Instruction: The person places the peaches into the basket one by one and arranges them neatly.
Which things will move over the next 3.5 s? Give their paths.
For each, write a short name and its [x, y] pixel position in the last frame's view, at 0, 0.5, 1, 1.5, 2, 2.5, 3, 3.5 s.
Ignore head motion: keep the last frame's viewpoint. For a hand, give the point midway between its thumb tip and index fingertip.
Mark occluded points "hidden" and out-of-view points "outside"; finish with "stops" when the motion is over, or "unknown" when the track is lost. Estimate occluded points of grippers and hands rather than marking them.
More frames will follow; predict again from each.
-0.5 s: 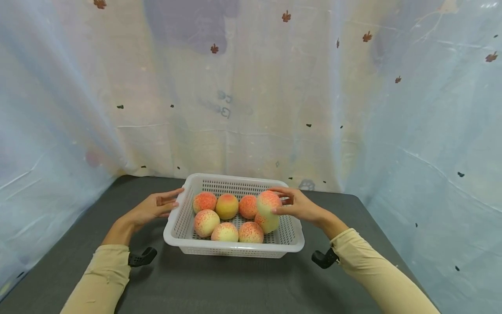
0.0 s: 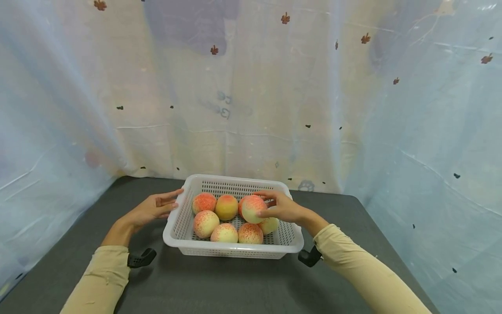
pale yellow and pink peach: [253, 208] [245, 212] [240, 214] stops
right hand: [250, 205] [242, 207] [239, 203] [244, 202] [252, 197] [266, 190] [279, 186] [295, 186]

